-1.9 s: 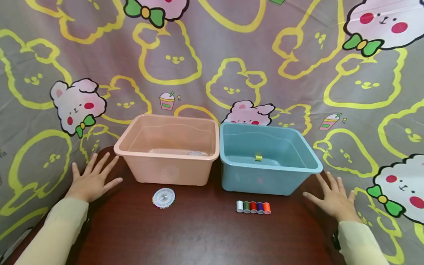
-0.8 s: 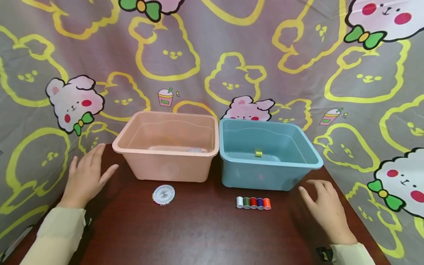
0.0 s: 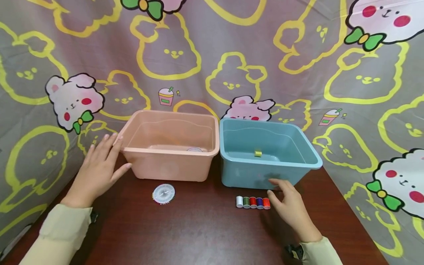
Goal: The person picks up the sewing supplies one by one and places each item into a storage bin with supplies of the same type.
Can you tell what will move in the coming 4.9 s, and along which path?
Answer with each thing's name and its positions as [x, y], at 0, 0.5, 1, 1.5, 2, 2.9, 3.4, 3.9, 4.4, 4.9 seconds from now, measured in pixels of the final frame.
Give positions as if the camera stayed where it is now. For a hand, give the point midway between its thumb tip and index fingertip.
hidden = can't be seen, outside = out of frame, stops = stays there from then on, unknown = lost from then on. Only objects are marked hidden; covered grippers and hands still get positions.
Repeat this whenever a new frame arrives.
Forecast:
left hand: [126, 151] [132, 153] [140, 153] stops
right hand: [269, 187] [252, 188] [234, 190] [216, 191] [197, 193] [177, 192] [171, 192] [168, 194] [165, 192] [164, 193]

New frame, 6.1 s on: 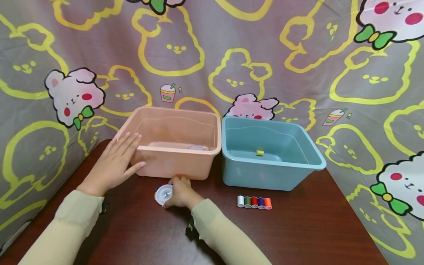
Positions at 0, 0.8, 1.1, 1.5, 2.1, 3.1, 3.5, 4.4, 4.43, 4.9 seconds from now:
round white pin wheel: [165, 194] [170, 192] [170, 193] [171, 195] [171, 197] [172, 194] [172, 190] [173, 181] [174, 180] [177, 169]
right hand: [166, 198] [171, 192] [172, 191] [173, 191] [175, 191] [177, 189] [178, 184] [180, 174] [180, 173] [183, 161]

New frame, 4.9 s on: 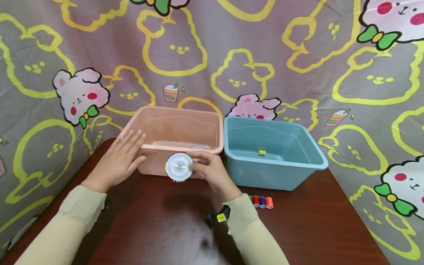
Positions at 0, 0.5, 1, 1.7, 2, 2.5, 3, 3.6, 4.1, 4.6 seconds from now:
round white pin wheel: [180, 167] [180, 151] [180, 139] [173, 128] [172, 127] [174, 129] [177, 137] [181, 144] hidden hidden
right hand: [186, 160] [187, 145] [187, 134] [180, 123] [179, 123] [180, 125] [182, 134] [186, 141] [187, 141] [186, 137]

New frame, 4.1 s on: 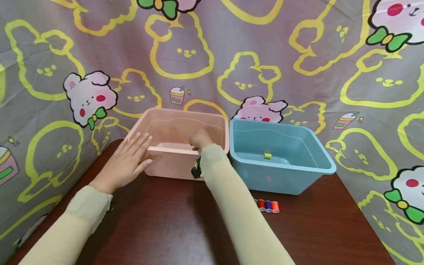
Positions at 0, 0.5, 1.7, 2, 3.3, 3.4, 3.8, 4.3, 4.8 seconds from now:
right hand: [192, 143] [192, 139] [188, 131] [189, 132] [215, 156] [218, 158] [228, 162] [238, 166] [245, 171]

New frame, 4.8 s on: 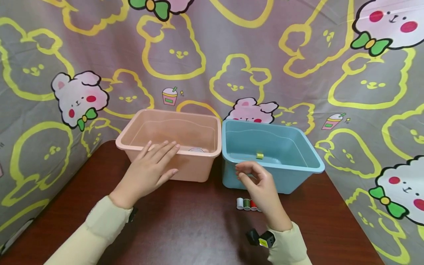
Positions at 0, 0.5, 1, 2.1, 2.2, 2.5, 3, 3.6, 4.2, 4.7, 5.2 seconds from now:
left hand: [177, 158] [194, 157] [207, 156] [223, 160] [222, 160] unknown
right hand: [237, 170] [239, 174] [239, 179] [236, 188] [237, 187] [239, 191] [239, 198] [237, 199] [235, 201] [234, 200] [234, 196]

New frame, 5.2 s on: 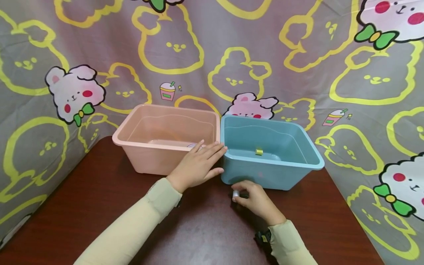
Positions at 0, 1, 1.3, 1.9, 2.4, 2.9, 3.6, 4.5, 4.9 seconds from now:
white thread spool: [236, 194] [236, 190] [237, 188] [242, 182] [247, 172] [248, 161] [246, 148] [249, 128] [247, 123]
right hand: [232, 193] [233, 189] [234, 187] [242, 181] [247, 171] [249, 159] [247, 143] [248, 123] [245, 118]

